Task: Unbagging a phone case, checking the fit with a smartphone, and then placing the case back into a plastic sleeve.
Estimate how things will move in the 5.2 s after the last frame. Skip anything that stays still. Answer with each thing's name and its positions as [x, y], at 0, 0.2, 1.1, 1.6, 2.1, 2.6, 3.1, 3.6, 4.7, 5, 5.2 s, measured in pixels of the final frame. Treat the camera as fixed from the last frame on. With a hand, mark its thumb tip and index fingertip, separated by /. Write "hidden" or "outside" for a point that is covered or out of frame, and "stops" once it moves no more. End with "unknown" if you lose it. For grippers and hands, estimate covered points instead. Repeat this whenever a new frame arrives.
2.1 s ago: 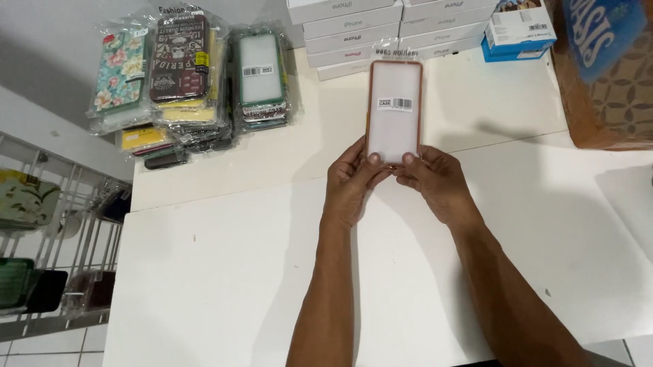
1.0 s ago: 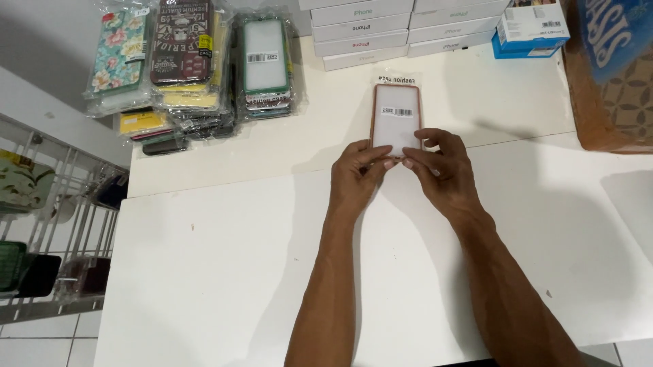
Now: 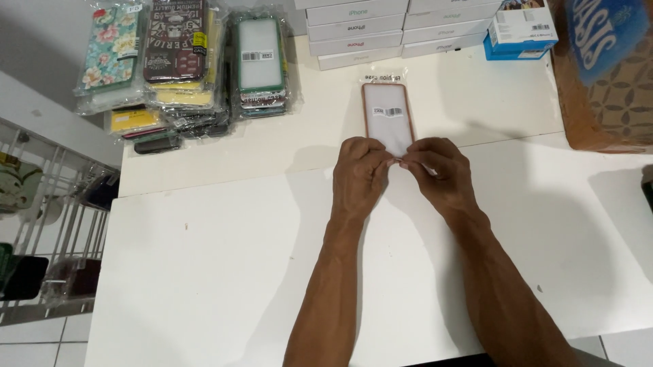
brown-rimmed phone case in plastic sleeve: [388, 119] [387, 119] [380, 132] [378, 132] [376, 130] [372, 131] [376, 130] [389, 113] [378, 130] [378, 131] [380, 135]
left hand: [390, 159]/[393, 162] [391, 149]/[390, 154] [379, 167]/[376, 173] [378, 172]/[362, 157] [367, 173]/[348, 165] [336, 144]/[343, 177] [361, 168]/[352, 161] [377, 170]/[362, 140] [359, 160]/[346, 146] [351, 154]/[348, 136] [383, 181]/[369, 148]
right hand: [405, 160]/[404, 160] [406, 154]/[402, 157] [396, 168]/[395, 173] [400, 176]/[411, 156] [403, 174]/[409, 162] [412, 149]/[414, 147] [406, 145]/[412, 147] [405, 155]/[410, 145] [382, 185]/[379, 159] [392, 157]/[385, 159] [395, 156]/[389, 161]

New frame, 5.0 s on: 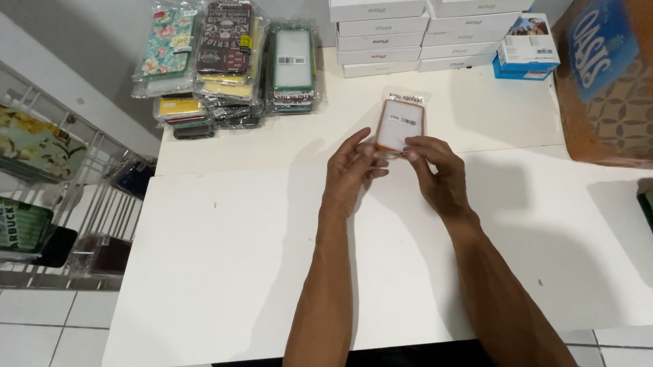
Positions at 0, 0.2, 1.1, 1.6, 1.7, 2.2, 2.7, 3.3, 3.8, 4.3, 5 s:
brown-rimmed phone case in plastic sleeve: [400, 126] [401, 130] [399, 132] [406, 123] [405, 125] [397, 132] [382, 118] [383, 117] [372, 132] [368, 130] [391, 150]
left hand: [375, 145]/[371, 132] [401, 173]/[389, 144] [387, 159]/[383, 152] [385, 165]/[363, 141] [385, 165]/[365, 141] [387, 162]/[380, 147] [377, 157]/[368, 140] [381, 158]/[371, 141] [375, 153]/[367, 146] [375, 148]/[361, 140] [349, 155]/[344, 151]
right hand: [410, 152]/[403, 154] [413, 151]/[407, 156] [402, 162]/[404, 161] [411, 159]/[435, 134] [412, 160]/[431, 136] [418, 158]/[422, 138] [403, 168]/[409, 147] [410, 164]/[411, 146] [428, 147]/[417, 140] [407, 152]/[403, 156] [440, 143]/[444, 136]

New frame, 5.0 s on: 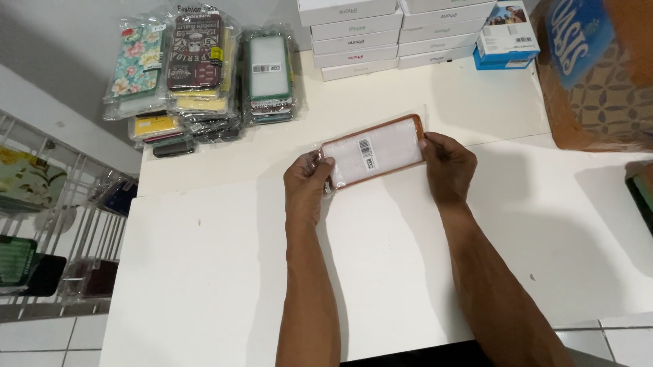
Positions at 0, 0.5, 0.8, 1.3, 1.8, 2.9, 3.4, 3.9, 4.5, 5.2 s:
brown-rimmed phone case in plastic sleeve: [373, 152] [377, 167] [387, 202] [378, 211] [378, 213] [377, 212] [371, 211] [373, 212] [363, 211] [368, 210]
left hand: [332, 161]/[327, 156] [312, 156]/[333, 165] [348, 155]/[360, 156] [364, 172]/[366, 155] [359, 175]/[364, 158] [362, 168]/[365, 156] [358, 161]/[363, 154] [360, 163]/[368, 157] [351, 160]/[361, 155] [361, 153]/[359, 159]
right hand: [424, 141]/[427, 133] [425, 140]/[419, 131] [407, 149]/[399, 144] [395, 154]/[384, 153] [383, 166]/[380, 156] [384, 171]/[381, 157] [386, 157]/[382, 154] [388, 161]/[386, 154] [387, 156]/[382, 159] [378, 161]/[382, 155]

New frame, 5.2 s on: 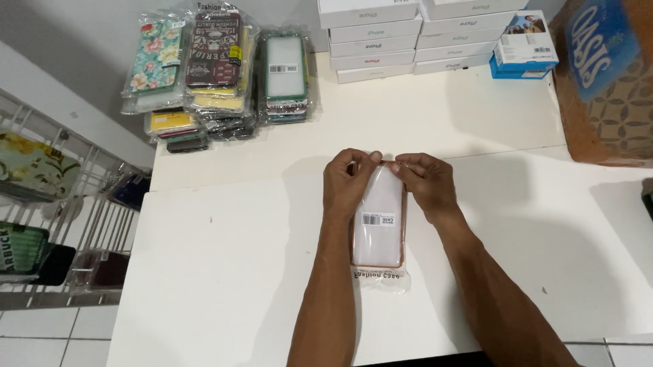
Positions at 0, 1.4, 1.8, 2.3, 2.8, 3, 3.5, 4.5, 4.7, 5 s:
brown-rimmed phone case in plastic sleeve: [380, 215] [381, 210] [382, 208] [385, 212] [393, 221] [392, 224] [391, 225] [394, 223] [395, 216] [398, 213]
left hand: [375, 158]/[373, 163] [366, 156]/[377, 153] [373, 167]/[371, 145] [375, 171]/[375, 154] [382, 172]/[386, 162] [382, 172]/[387, 162] [384, 174]/[388, 167] [386, 175]/[387, 165] [391, 180]/[386, 157] [389, 158]/[391, 154]
right hand: [391, 166]/[395, 160] [400, 161]/[401, 154] [400, 159]/[401, 153] [394, 161]/[397, 142] [407, 160]/[401, 156] [412, 160]/[406, 153] [402, 175]/[398, 168] [397, 171]/[393, 166] [404, 163]/[400, 160] [405, 160]/[400, 156]

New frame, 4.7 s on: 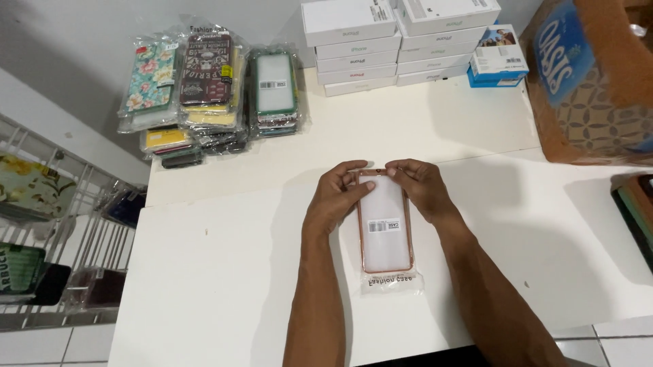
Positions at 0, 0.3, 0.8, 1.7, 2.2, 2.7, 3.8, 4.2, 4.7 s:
brown-rimmed phone case in plastic sleeve: [384, 220] [386, 218] [386, 217] [378, 206] [367, 191] [359, 170] [278, 82] [285, 79] [281, 83]
left hand: [377, 186]/[372, 164] [374, 166]/[376, 162] [368, 172]/[368, 164] [367, 168]/[353, 151] [348, 190]/[352, 171] [342, 182]/[335, 158] [239, 161]/[269, 148] [246, 159]/[272, 148] [247, 154]/[274, 146]
right hand: [390, 170]/[386, 167] [390, 167]/[386, 163] [387, 168]/[383, 162] [392, 159]/[390, 155] [398, 170]/[398, 157] [376, 133]/[383, 124] [276, 99]/[290, 76] [289, 94]/[298, 81] [278, 99]/[288, 83]

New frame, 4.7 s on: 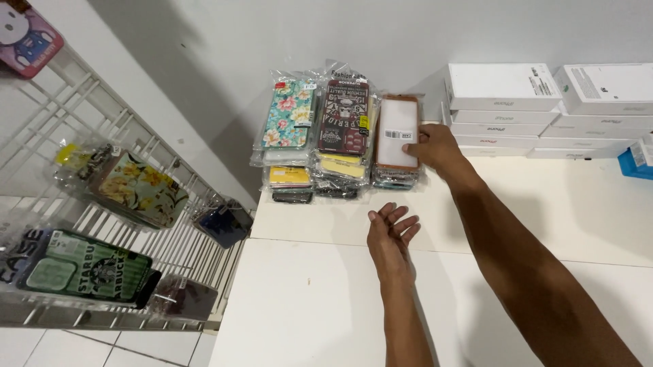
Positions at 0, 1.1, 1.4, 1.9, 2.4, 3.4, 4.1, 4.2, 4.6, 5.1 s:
left hand: [369, 210]/[392, 203] [403, 175]/[398, 156] [399, 182]/[396, 156] [343, 128]/[337, 111] [326, 146]/[312, 132] [321, 146]/[309, 138] [391, 152]/[382, 141] [462, 188]/[456, 183] [470, 230]/[461, 212] [522, 252]/[515, 238]
right hand: [396, 150]/[405, 133] [405, 165]/[396, 151] [437, 176]/[438, 161] [394, 141]/[393, 127] [326, 134]/[355, 109] [378, 144]/[390, 130] [471, 205]/[472, 195] [474, 216]/[479, 202] [482, 237]/[485, 221] [539, 278]/[529, 264]

